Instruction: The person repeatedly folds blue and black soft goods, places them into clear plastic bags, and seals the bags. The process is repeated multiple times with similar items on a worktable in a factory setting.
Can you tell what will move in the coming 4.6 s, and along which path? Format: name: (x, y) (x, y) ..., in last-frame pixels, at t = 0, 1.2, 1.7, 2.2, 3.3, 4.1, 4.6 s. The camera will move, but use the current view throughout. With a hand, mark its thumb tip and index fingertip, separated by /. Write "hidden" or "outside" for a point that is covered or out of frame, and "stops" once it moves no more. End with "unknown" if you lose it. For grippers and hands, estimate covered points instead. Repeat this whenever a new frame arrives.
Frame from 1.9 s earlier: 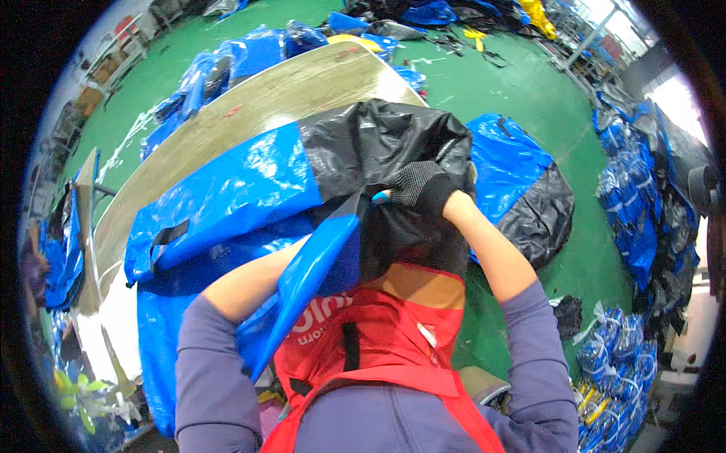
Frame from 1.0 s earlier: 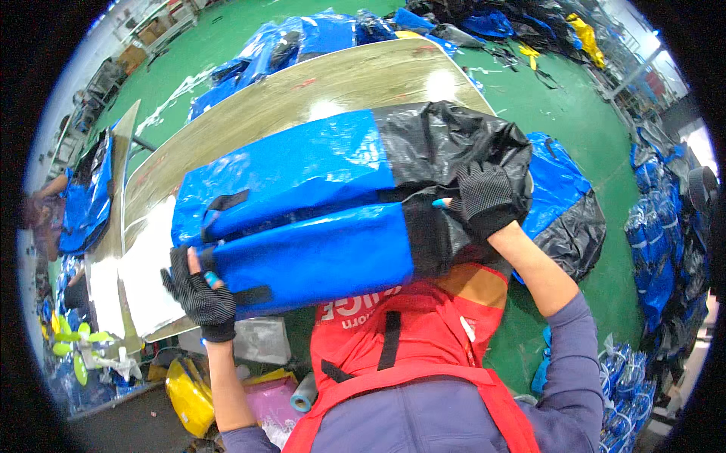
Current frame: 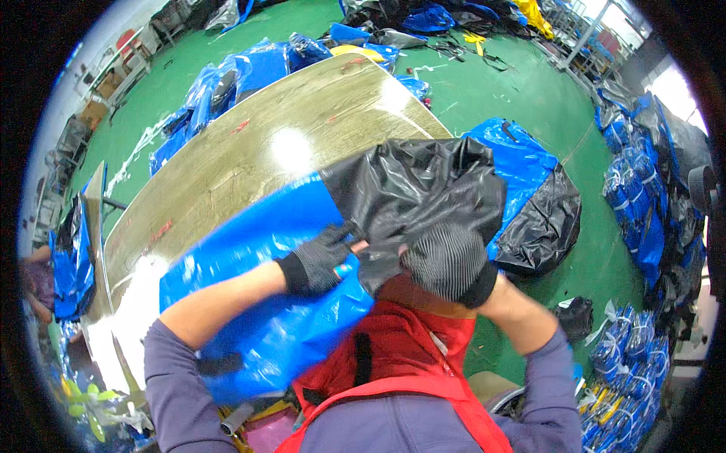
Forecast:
blue and black tarpaulin bag: (329, 255) (326, 257) (326, 244) (343, 237) (280, 260) (277, 268) (275, 271)
left hand: (353, 273)/(367, 241) (205, 320)/(191, 323) (287, 254)/(264, 220) (395, 243)/(374, 193) (337, 249)/(318, 201) (201, 290)/(164, 285) (176, 333)/(193, 323)
right hand: (407, 258)/(412, 256) (379, 181)/(396, 175) (373, 182)/(390, 180) (446, 167)/(448, 159) (336, 230)/(335, 191) (283, 244)/(286, 213) (265, 269)/(256, 248)

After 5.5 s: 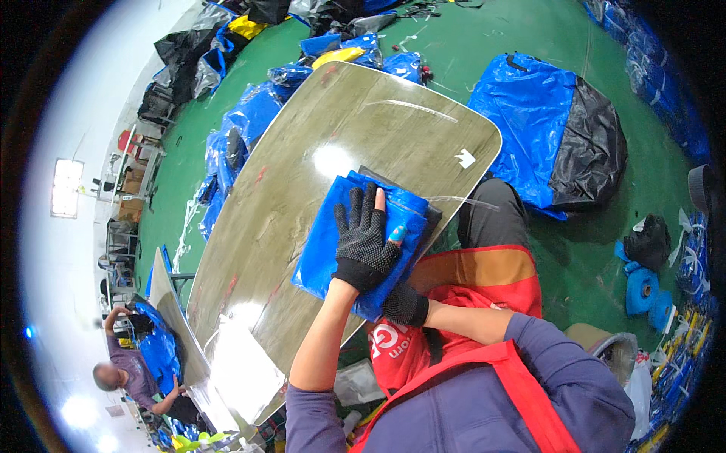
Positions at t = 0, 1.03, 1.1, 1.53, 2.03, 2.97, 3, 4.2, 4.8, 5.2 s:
blue and black tarpaulin bag: (363, 240) (378, 292) (374, 286) (388, 332) (397, 337) (405, 309) (411, 304) (430, 224) (409, 292) (386, 341)
clear plastic bag: hidden hidden hidden (244, 370) (244, 370) (244, 370) (244, 370) (297, 296) (298, 288) (301, 297)
left hand: (402, 237)/(379, 191) (320, 261)/(351, 230) (308, 286)/(336, 248) (345, 330)/(334, 308) (360, 312)/(342, 298) (284, 298)/(273, 285) (263, 305)/(253, 298) (343, 284)/(334, 280) (343, 281)/(338, 277) (351, 318)/(345, 312)
right hand: (362, 302)/(350, 277) (429, 266)/(409, 253) (421, 275)/(407, 243) (418, 306)/(407, 283) (406, 307)/(404, 288) (424, 290)/(425, 276) (428, 285)/(429, 270) (470, 214)/(467, 197) (435, 269)/(432, 267) (376, 249)/(398, 261)

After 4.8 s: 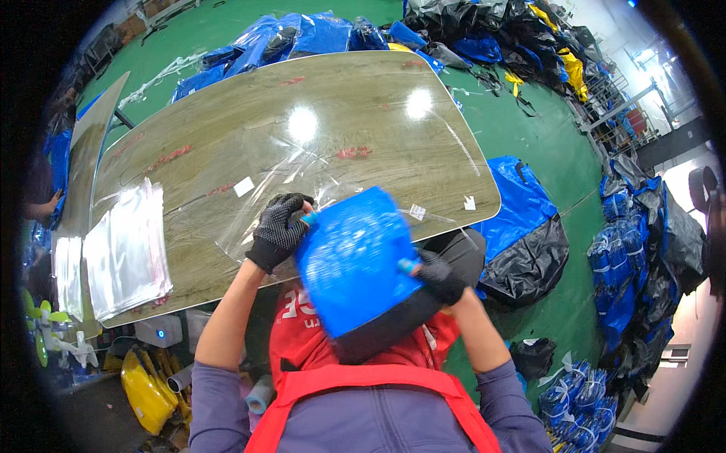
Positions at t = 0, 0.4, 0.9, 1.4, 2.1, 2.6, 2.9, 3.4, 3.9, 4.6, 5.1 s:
blue and black tarpaulin bag: (363, 272) (318, 305) (320, 305) (318, 309) (351, 304) (346, 307) (346, 299) (358, 308) (352, 307) (364, 311) (355, 312)
clear plastic bag: (278, 198) (279, 208) (299, 195) (319, 214) (357, 218) (346, 231) (340, 251) (362, 261) (361, 273) (371, 287) (356, 303)
left hand: (309, 223)/(306, 217) (302, 262)/(300, 253) (261, 254)/(235, 228) (278, 293)/(271, 276) (294, 296)/(290, 282) (317, 306)/(296, 273) (303, 347)/(292, 321) (328, 326)/(320, 289) (304, 309)/(301, 283) (313, 305)/(310, 281) (300, 302)/(298, 304)
right hand: (406, 264)/(393, 263) (360, 216)/(365, 239) (370, 239)/(363, 243) (395, 277)/(388, 272) (386, 305)/(384, 300) (384, 296)/(378, 277) (386, 360)/(393, 317) (390, 324)/(393, 293) (401, 322)/(387, 291) (402, 313)/(388, 294) (395, 309)/(386, 287)

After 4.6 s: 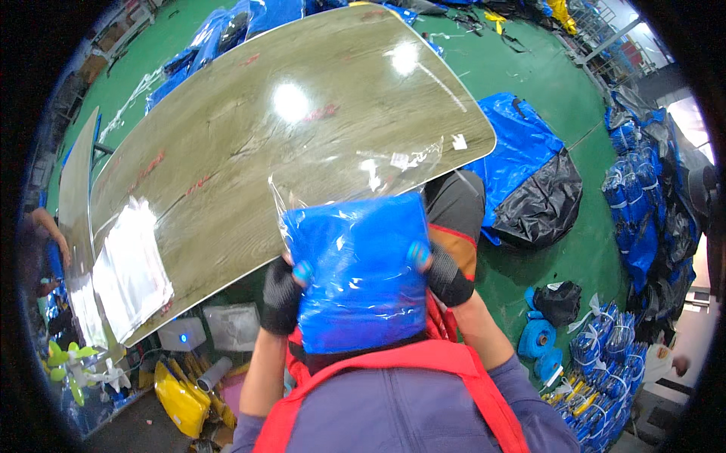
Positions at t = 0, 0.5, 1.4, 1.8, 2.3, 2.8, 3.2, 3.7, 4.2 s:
blue and black tarpaulin bag: (358, 277) (349, 280) (369, 266) (336, 252) (327, 268) (362, 225) (333, 269) (329, 264) (327, 257)
clear plastic bag: (357, 251) (343, 272) (370, 295) (339, 274) (327, 278) (362, 199) (331, 239) (323, 241) (318, 232)
left hand: (304, 281)/(300, 256) (292, 279)/(292, 281) (315, 284)/(308, 242) (285, 225)/(258, 192) (253, 218)/(262, 217) (301, 114)/(316, 91) (260, 218)/(279, 211) (266, 201)/(270, 193) (240, 160)/(260, 150)
right hand: (396, 274)/(383, 255) (387, 271)/(379, 248) (405, 178)/(385, 163) (381, 209)/(381, 179) (387, 185)/(379, 188) (335, 91)/(314, 89) (390, 129)/(329, 151) (348, 171)/(354, 171) (314, 141)/(302, 126)

